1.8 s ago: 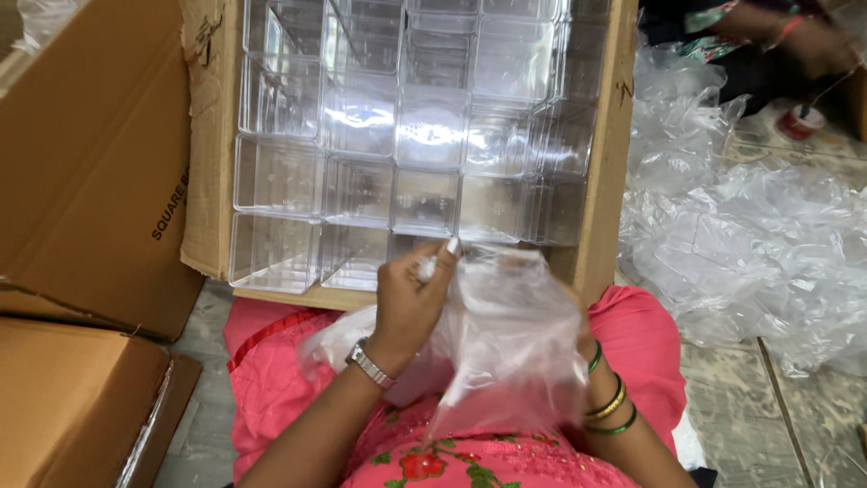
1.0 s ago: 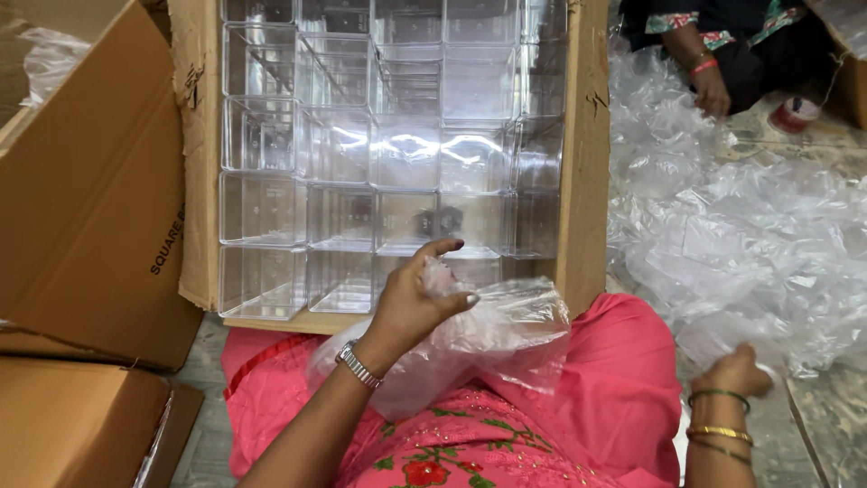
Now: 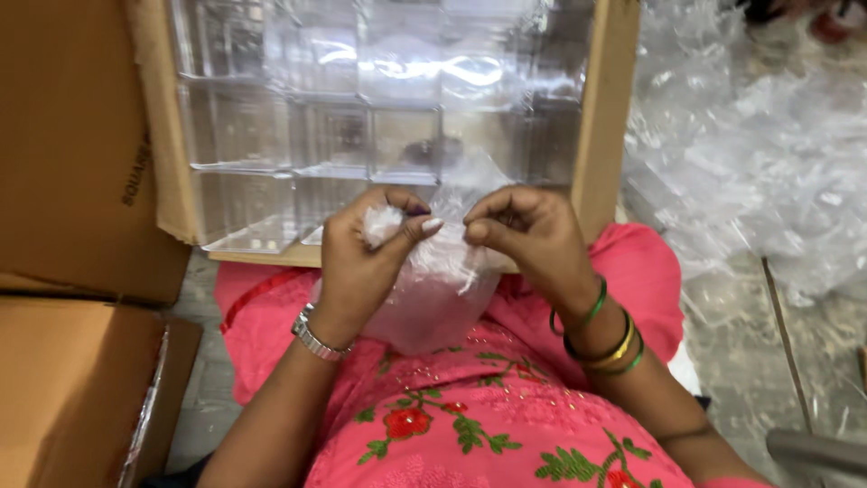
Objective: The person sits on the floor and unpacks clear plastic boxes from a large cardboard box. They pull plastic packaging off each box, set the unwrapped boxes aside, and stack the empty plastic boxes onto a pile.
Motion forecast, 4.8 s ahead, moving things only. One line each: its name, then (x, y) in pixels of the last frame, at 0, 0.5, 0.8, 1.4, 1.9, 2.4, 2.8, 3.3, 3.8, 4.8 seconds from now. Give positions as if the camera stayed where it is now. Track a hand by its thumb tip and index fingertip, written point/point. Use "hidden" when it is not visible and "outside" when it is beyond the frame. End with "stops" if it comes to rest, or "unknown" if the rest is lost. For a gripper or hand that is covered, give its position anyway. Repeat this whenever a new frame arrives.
bunch of thin clear plastic bags: (413, 278) (387, 286) (341, 269) (371, 248) (357, 255) (369, 261) (358, 262) (365, 259) (327, 279) (361, 286)
thin clear plastic bag: (447, 258) (414, 267) (400, 245) (409, 107) (420, 97) (418, 95) (398, 103) (409, 109) (306, 103) (417, 157)
left hand: (435, 221)/(428, 213) (416, 215)/(411, 212) (445, 189)/(448, 186) (415, 152)/(424, 149) (425, 159)/(423, 156) (428, 154)/(430, 164) (435, 172)/(416, 187) (453, 181)/(448, 181) (344, 171)/(341, 165) (406, 208)/(419, 196)
right hand: (466, 245)/(463, 214) (458, 209)/(452, 212) (488, 192)/(480, 190) (567, 120)/(564, 120) (512, 139)/(504, 117) (492, 140)/(492, 113) (499, 137)/(494, 126) (505, 129)/(494, 116) (434, 92)/(422, 73) (517, 180)/(514, 149)

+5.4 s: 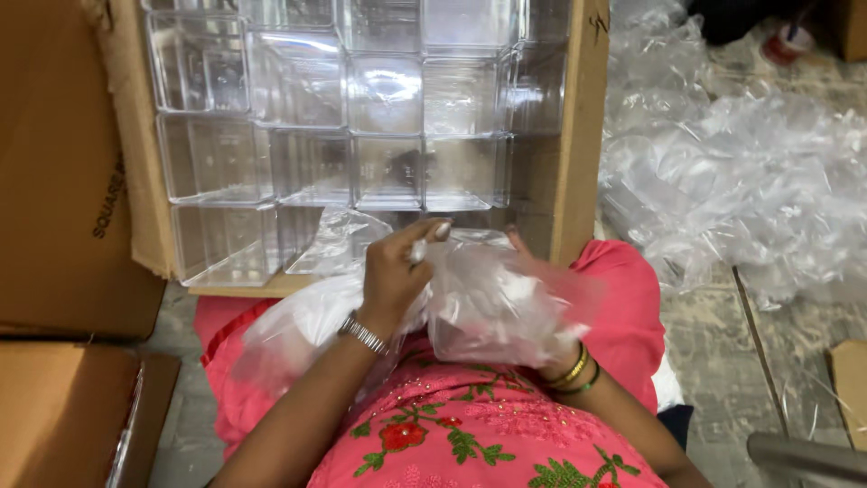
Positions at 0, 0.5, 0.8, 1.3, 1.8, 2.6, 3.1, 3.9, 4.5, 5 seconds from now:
bunch of thin clear plastic bags: (332, 312) (335, 311) (340, 311) (359, 329) (346, 334) (348, 338) (380, 342) (352, 352) (343, 361) (350, 303)
thin clear plastic bag: (501, 298) (621, 261) (747, 264) (700, 252) hidden hidden hidden hidden hidden hidden
small clear plastic box: (494, 291) (627, 260) (749, 276) hidden hidden hidden hidden hidden hidden hidden
small clear plastic box: hidden hidden hidden hidden (513, 212) (488, 243) (420, 262) (417, 265) (410, 276) (445, 252)
left hand: (435, 237)/(439, 216) (418, 218)/(407, 227) (392, 213)/(380, 206) (430, 257)/(419, 246) (399, 280)/(387, 260) (408, 278)/(409, 272) (385, 244)/(431, 247) (407, 260)/(408, 215) (399, 269)/(407, 216) (379, 220)/(322, 163)
right hand: (501, 269)/(452, 240) (707, 264)/(649, 220) (784, 283)/(771, 285) (612, 217)/(618, 212) (488, 176)/(498, 183) (487, 272)/(510, 268) (480, 276)/(475, 287) (448, 299)/(457, 211) (432, 317)/(437, 215) (421, 274)/(468, 204)

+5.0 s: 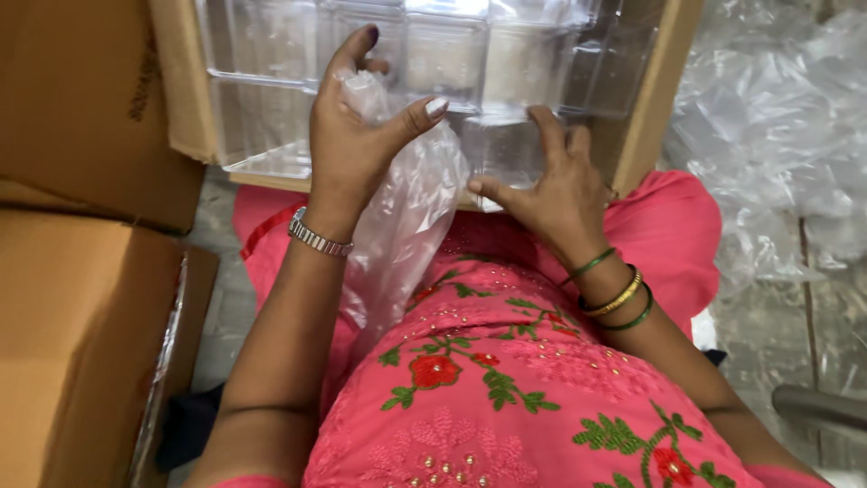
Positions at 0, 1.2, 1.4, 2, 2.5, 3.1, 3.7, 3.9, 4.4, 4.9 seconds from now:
bunch of thin clear plastic bags: (400, 203) (436, 228) (433, 226) (444, 253) (449, 231) (409, 242) (320, 231) (210, 205) (175, 143) (275, 210)
small clear plastic box: (504, 160) (526, 143) (526, 143) (526, 143) (524, 164) (552, 265) (808, 227) (841, 204) (841, 204) hidden
thin clear plastic bag: hidden (506, 207) (504, 199) (518, 218) (518, 192) (552, 300) (816, 217) (851, 199) (851, 199) hidden
left hand: (440, 109)/(379, 34) (464, 168)/(460, 159) (447, 149)/(444, 135) (468, 190)/(460, 185) (474, 137)/(473, 146) (480, 234)/(490, 238) (388, 132)/(398, 94) (322, 122)/(358, 75) (313, 197)/(356, 143) (418, 206)/(424, 202)
right hand: (475, 183)/(538, 104) (599, 156)/(573, 170) (601, 137)/(577, 160) (598, 168)/(612, 160) (582, 142)/(576, 123) (566, 251)/(543, 251) (847, 207)/(842, 206) (819, 106)/(838, 78) outside (566, 114)/(568, 103)

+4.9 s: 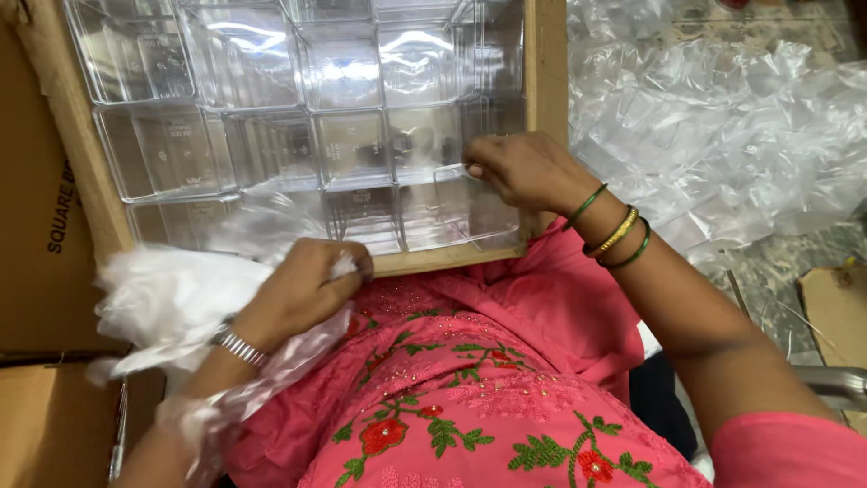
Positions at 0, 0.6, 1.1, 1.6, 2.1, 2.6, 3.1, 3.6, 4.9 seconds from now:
bunch of thin clear plastic bags: (217, 312) (301, 331) (301, 345) (326, 354) (312, 339) (307, 334) (307, 341) (307, 339) (352, 327)
small clear plastic box: (474, 203) (481, 233) (479, 257) (454, 298) (405, 238) (397, 246) (404, 248) (406, 246) (419, 209)
left hand: (359, 277)/(364, 271) (413, 253)/(413, 255) (415, 253)/(413, 258) (401, 258)/(423, 258) (372, 253)/(382, 210) (355, 249)/(377, 199) (377, 250)/(372, 201) (378, 244)/(373, 198) (366, 230)/(347, 177)
right hand: (473, 169)/(473, 159) (492, 220)/(489, 205) (482, 236)/(484, 225) (472, 243)/(456, 239) (433, 231)/(443, 192) (435, 268)/(432, 176) (446, 270)/(435, 194) (430, 290)/(423, 178) (439, 226)/(447, 210)

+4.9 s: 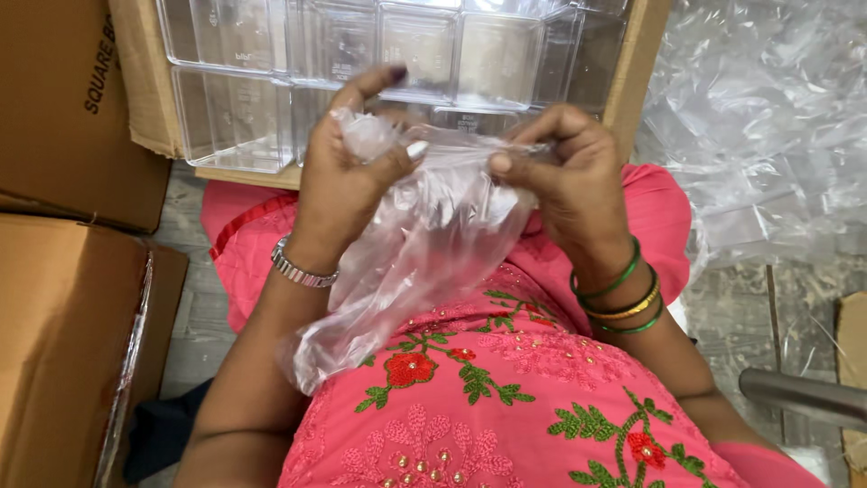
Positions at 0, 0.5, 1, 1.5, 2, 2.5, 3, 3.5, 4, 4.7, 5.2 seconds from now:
bunch of thin clear plastic bags: (379, 251) (372, 267) (350, 242) (344, 240) (356, 261) (374, 238) (417, 228) (413, 205) (365, 227) (363, 227) (372, 225)
small clear plastic box: (474, 136) (474, 136) (460, 157) (470, 169) (485, 218) (535, 282) (777, 141) hidden hidden hidden hidden
thin clear plastic bag: (440, 217) (474, 263) (432, 207) (438, 219) (448, 254) (522, 312) (773, 143) hidden hidden hidden hidden
small clear plastic box: hidden hidden hidden hidden hidden (552, 160) (552, 160) (552, 160) (556, 164) (438, 154) (433, 159)
left hand: (413, 150)/(403, 85) (432, 202)/(439, 215) (417, 120)/(415, 119) (411, 138)/(421, 159) (442, 175)/(451, 180) (499, 173)/(485, 188) (467, 183)/(459, 156) (419, 115)/(426, 118) (360, 149)/(366, 126) (388, 170)/(373, 121) (370, 161)/(365, 155)
right hand: (493, 161)/(506, 146) (576, 152)/(562, 164) (510, 140)/(505, 112) (541, 153)/(536, 149) (544, 179)/(523, 167) (537, 241)/(507, 240) (835, 150)/(828, 145) (637, 128)/(655, 116) (549, 168)/(598, 112) (456, 154)/(481, 120) (480, 173)/(470, 182)

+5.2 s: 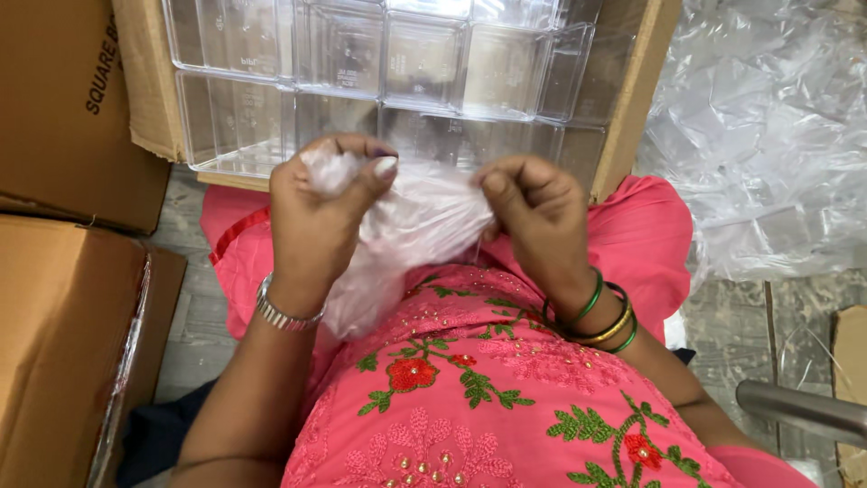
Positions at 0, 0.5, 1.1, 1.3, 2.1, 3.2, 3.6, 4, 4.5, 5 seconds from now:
bunch of thin clear plastic bags: (386, 230) (382, 277) (283, 288) (289, 278) (295, 236) (320, 219) (319, 229) (320, 232) (331, 233) (326, 237)
small clear plastic box: (440, 149) (440, 149) (440, 149) (440, 149) (486, 145) (482, 159) (477, 162) (476, 170) (471, 171) (473, 164)
left hand: (387, 165)/(381, 159) (353, 204)/(349, 210) (271, 212)/(273, 185) (317, 209)/(333, 185) (413, 138)/(415, 130) (462, 164)/(455, 113) (461, 154)/(462, 117) (468, 165)/(464, 125) (463, 159)/(464, 124) (457, 159)/(453, 123)
right hand: (496, 180)/(485, 188) (481, 220)/(460, 234) (457, 253)/(450, 218) (470, 261)/(461, 223) (509, 202)/(550, 101) (492, 240)/(540, 86) (476, 249)/(524, 98) (477, 254)/(519, 113) (477, 259)/(515, 114) (491, 226)/(521, 105)

